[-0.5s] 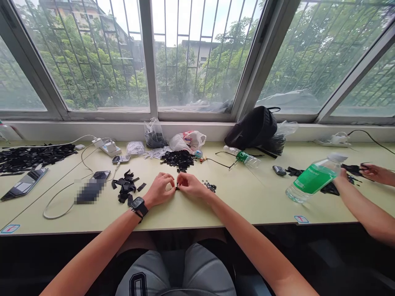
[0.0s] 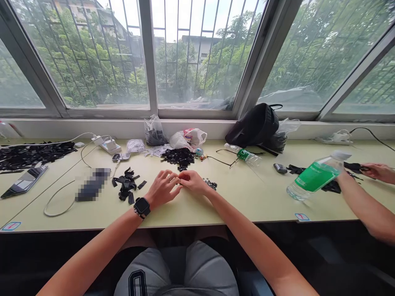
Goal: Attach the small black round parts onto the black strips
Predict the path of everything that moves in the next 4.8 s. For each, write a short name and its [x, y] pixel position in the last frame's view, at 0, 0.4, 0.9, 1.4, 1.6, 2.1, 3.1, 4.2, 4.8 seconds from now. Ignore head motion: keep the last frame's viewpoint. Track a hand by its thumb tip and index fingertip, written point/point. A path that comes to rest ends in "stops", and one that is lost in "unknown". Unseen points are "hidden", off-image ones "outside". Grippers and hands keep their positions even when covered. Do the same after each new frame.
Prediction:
black strip: [179, 182] [180, 179] [180, 181] [182, 181] [182, 181] [182, 181] [183, 174] hidden hidden
left hand: [180, 186]/[180, 184] [178, 185]/[182, 183] [179, 185]/[182, 182] [178, 185]/[181, 186] [178, 185]/[180, 187] [179, 186]/[183, 186] [183, 191]/[178, 190] [125, 175]/[126, 175] [128, 170]/[123, 172]
right hand: [180, 182]/[178, 183] [179, 180]/[178, 178] [180, 179]/[179, 176] [182, 177]/[177, 174] [179, 182]/[178, 185] [181, 184]/[179, 182] [189, 175]/[185, 176] [194, 171]/[193, 172] [209, 180]/[208, 180]

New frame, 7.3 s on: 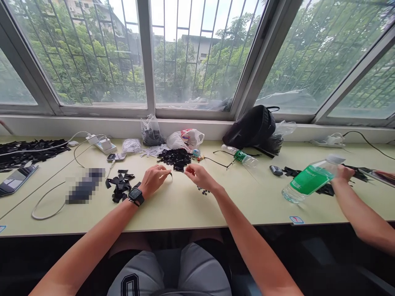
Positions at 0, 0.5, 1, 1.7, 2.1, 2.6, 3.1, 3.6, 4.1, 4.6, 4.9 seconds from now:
black strip: [171, 175] [175, 177] [175, 177] [176, 178] [177, 183] [178, 183] [177, 182] [175, 187] stops
left hand: [168, 173]/[172, 173] [169, 176]/[176, 176] [169, 177]/[174, 180] [174, 179]/[171, 183] [175, 182]/[170, 187] [175, 184]/[171, 186] [177, 186]/[178, 186] [175, 186]/[180, 186] [177, 186]/[179, 182] stops
right hand: [186, 174]/[187, 175] [178, 174]/[176, 174] [180, 174]/[181, 176] [179, 177]/[181, 180] [182, 181]/[184, 183] [182, 182]/[184, 183] [205, 174]/[204, 175] [205, 180]/[204, 180] [199, 169]/[200, 170] [178, 181]/[176, 182] [178, 182]/[175, 180]

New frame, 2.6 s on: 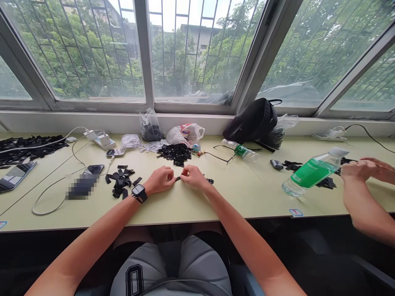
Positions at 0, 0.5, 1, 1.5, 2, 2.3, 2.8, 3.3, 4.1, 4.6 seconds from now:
black strip: [178, 178] [177, 177] [176, 182] [176, 180] [177, 181] [176, 181] [177, 182] [175, 176] [176, 173] [179, 169]
left hand: [176, 179]/[171, 181] [177, 182]/[178, 181] [176, 181]/[180, 181] [177, 181]/[179, 177] [178, 183]/[178, 178] [178, 183]/[178, 178] [178, 183]/[178, 178] [172, 177]/[172, 178] [174, 174]/[174, 175] [172, 169]/[172, 171]
right hand: [182, 177]/[184, 178] [205, 169]/[204, 170] [205, 175]/[204, 175] [200, 164]/[200, 165] [178, 176]/[176, 177] [178, 177]/[175, 175] [179, 179]/[176, 175] [181, 178]/[176, 174] [179, 176]/[176, 171] [183, 170]/[180, 167]

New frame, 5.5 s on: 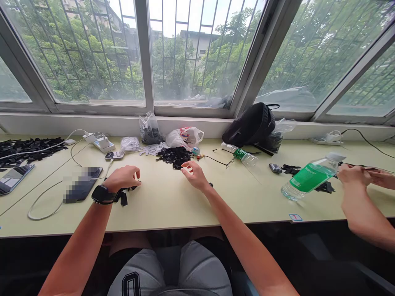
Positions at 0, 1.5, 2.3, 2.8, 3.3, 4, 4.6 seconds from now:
left hand: [139, 184]/[138, 181] [163, 167]/[162, 163] [165, 169]/[164, 166] stops
right hand: [183, 170]/[182, 168] [200, 183]/[201, 184] [200, 182]/[200, 181] [201, 179]/[202, 180] [200, 184]/[201, 184] [208, 187]/[207, 186] [206, 183]/[207, 184]

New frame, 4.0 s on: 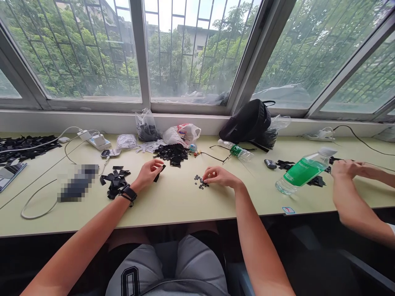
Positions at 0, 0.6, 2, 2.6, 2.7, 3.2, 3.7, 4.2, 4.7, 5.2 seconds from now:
black strip: [159, 173] [161, 170] [169, 177] [170, 183] [170, 183] [172, 181] [171, 180] [172, 181] [172, 182] [173, 184]
small black round part: hidden [201, 177] [170, 182] hidden hidden hidden hidden hidden hidden hidden
left hand: [165, 168]/[164, 165] [163, 166]/[161, 165] [169, 177]/[161, 175] [171, 183]/[166, 181] [170, 184]/[168, 181] [166, 185]/[177, 181] [171, 183]/[176, 179] [172, 186]/[178, 179] stops
right hand: [205, 183]/[204, 181] [203, 179]/[203, 180] [171, 177]/[170, 172] [172, 182]/[173, 178] [172, 182]/[173, 178] [199, 171]/[200, 173] [196, 175]/[199, 175] [191, 163]/[194, 163] [175, 179]/[176, 176] [175, 185]/[173, 181]

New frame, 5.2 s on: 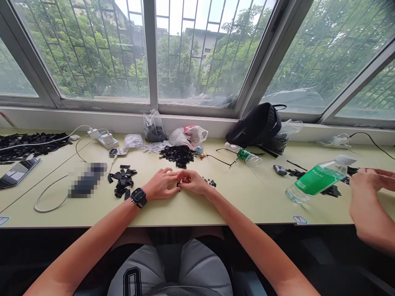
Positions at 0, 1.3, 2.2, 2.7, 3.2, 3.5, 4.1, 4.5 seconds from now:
black strip: [179, 186] [178, 185] [179, 175] [177, 178] [180, 173] [180, 171] [178, 179] hidden
left hand: [180, 189]/[185, 183] [178, 186]/[177, 187] [178, 178]/[177, 179] [178, 178]/[177, 181] [180, 176]/[180, 176] [179, 175]/[179, 174] [178, 180]/[178, 180] [173, 175]/[175, 175]
right hand: [181, 187]/[179, 182] [182, 185]/[179, 183] [179, 179]/[179, 181] [179, 182]/[177, 176] [182, 174]/[181, 174] [182, 172]/[181, 167] [181, 181]/[176, 180] [178, 177]/[178, 177]

